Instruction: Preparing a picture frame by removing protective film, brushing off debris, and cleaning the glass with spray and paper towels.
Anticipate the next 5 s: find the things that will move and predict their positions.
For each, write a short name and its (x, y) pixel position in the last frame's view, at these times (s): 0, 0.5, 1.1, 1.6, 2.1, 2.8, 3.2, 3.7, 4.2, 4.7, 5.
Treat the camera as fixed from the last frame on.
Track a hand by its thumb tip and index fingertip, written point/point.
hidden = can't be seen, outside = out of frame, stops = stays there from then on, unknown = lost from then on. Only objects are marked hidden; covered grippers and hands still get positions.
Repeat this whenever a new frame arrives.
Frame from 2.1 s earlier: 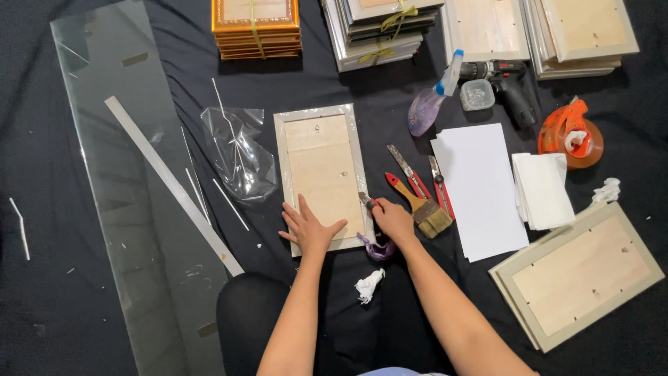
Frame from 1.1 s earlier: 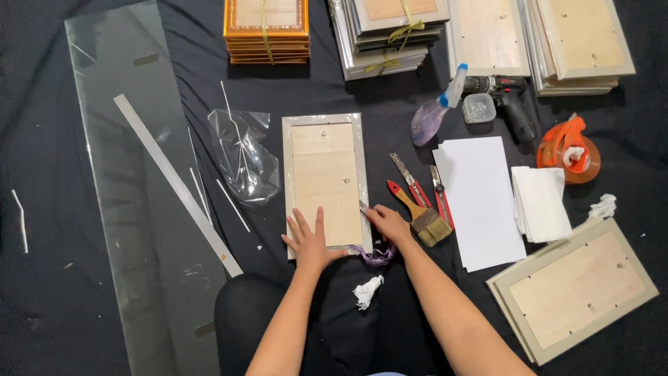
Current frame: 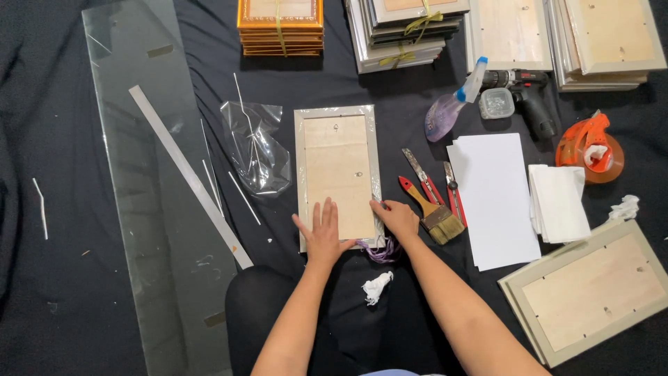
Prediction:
red utility knife: (380, 207) (394, 199) (386, 216) stops
wooden backing board: (338, 179) (338, 179) (332, 174) (334, 174) (296, 156) (265, 169) stops
paintbrush with red-tipped handle: (432, 213) (432, 213) (432, 213) (432, 213) (432, 213) (432, 213) (425, 210) (431, 191) (361, 125) (346, 138) (351, 133)
left hand: (356, 242)/(335, 203) (348, 226)/(353, 208) (345, 227)/(351, 208) (337, 225)/(340, 204) (295, 219)/(301, 193) (271, 233)/(269, 203) (286, 221)/(281, 199) (370, 247)/(376, 234) (353, 250)/(351, 254) (340, 253)/(342, 261) (340, 254)/(342, 262)
right hand: (370, 203)/(383, 218) (392, 192)/(406, 190) (357, 166)/(367, 176) (358, 165)/(359, 171) (383, 208)/(384, 207) (378, 214)/(389, 204) (433, 207)/(434, 201) (424, 179)/(437, 181) (367, 138)/(360, 125) (353, 151)/(338, 145) (355, 144)/(343, 141)

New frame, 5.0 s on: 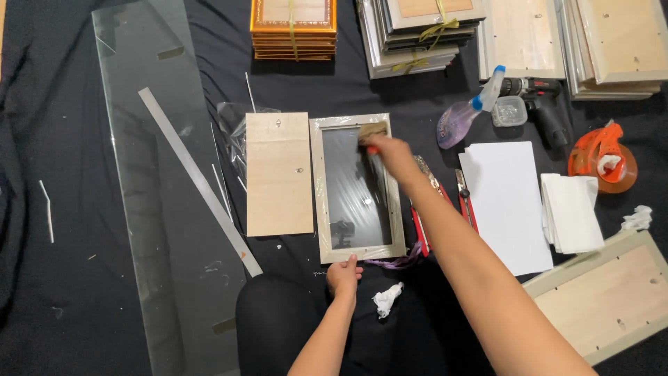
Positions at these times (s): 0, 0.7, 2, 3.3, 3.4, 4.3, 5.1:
paintbrush with red-tipped handle: (373, 137) (358, 139) (339, 210) (364, 238) (390, 225) (405, 199) (404, 167)
left hand: (354, 257)/(355, 266) (355, 257)/(356, 265) (345, 263)/(350, 258) (358, 261)/(351, 255) (357, 261)/(352, 256) (326, 246)/(307, 235) (327, 239)/(294, 237)
right hand: (374, 148)/(362, 145) (360, 145)/(350, 143) (352, 230)/(346, 228) (361, 253)/(358, 238) (390, 235)/(391, 226) (405, 196)/(409, 194) (407, 161)/(410, 163)

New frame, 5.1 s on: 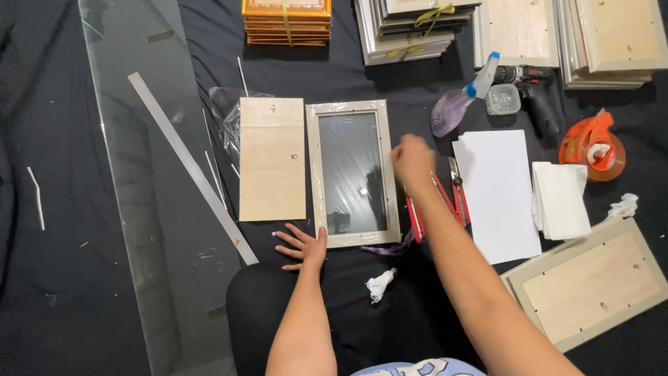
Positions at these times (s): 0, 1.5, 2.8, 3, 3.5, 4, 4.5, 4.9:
paintbrush with red-tipped handle: (398, 154) (344, 110) (396, 110) (381, 110) (383, 182) (362, 152) (332, 143) (357, 221)
right hand: (400, 148)/(403, 150) (349, 100)/(354, 101) (395, 104)/(399, 106) (383, 106)/(388, 106) (386, 183)/(395, 184) (365, 160)/(367, 152) (343, 163)/(336, 157) (365, 233)/(365, 226)

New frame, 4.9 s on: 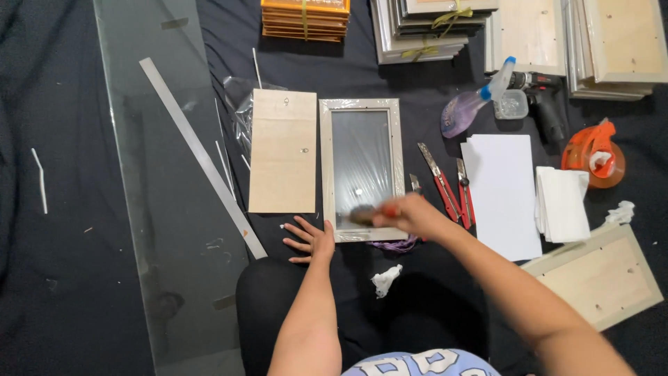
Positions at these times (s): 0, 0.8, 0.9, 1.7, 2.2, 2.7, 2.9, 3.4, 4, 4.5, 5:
paintbrush with red-tipped handle: (372, 214) (410, 211) (408, 198) (343, 123) (385, 109) (396, 129) (383, 162) (363, 119) (350, 120) (352, 217) (379, 246)
right hand: (380, 226)/(379, 219) (413, 209)/(416, 208) (409, 202)/(407, 199) (348, 123)/(350, 117) (385, 104)/(389, 105) (395, 125)/(400, 127) (382, 176)/(381, 170) (368, 134)/(364, 123) (353, 144)/(345, 131) (366, 242)/(360, 240) (388, 265)/(374, 252)

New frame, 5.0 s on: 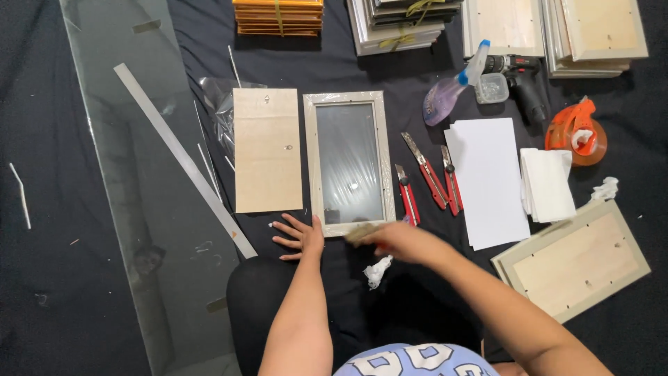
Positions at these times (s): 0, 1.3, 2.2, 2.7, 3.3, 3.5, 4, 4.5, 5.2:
paintbrush with red-tipped handle: (367, 236) (429, 187) stops
spray bottle with blue nozzle: (450, 92) (450, 92) (474, 145) (385, 225) (378, 224) (377, 224) (377, 221) (401, 176) (440, 88)
right hand: (377, 255)/(363, 242) (457, 151)/(457, 144) (517, 107)/(511, 105) (370, 187)/(377, 199) (364, 185)/(370, 196) (365, 185)/(372, 199) (360, 181)/(370, 197) (405, 145)/(415, 142) (473, 119)/(478, 103)

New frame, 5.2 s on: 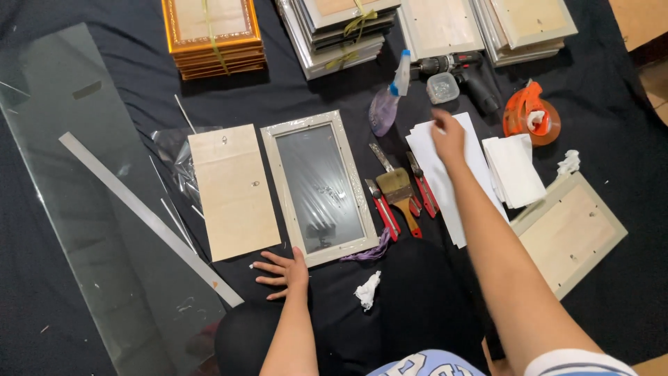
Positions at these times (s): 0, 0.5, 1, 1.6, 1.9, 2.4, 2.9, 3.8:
white paper towel sheet: hidden (518, 171) (520, 171) (521, 172) (523, 171) (526, 172) (523, 119) (318, 173)
right hand: (432, 127)/(434, 111) (514, 187)/(517, 189) (519, 201)/(523, 192) (518, 199)/(524, 199) (523, 190)/(542, 188) (556, 169)/(557, 172) (548, 137)/(555, 130) (316, 165)/(318, 170)

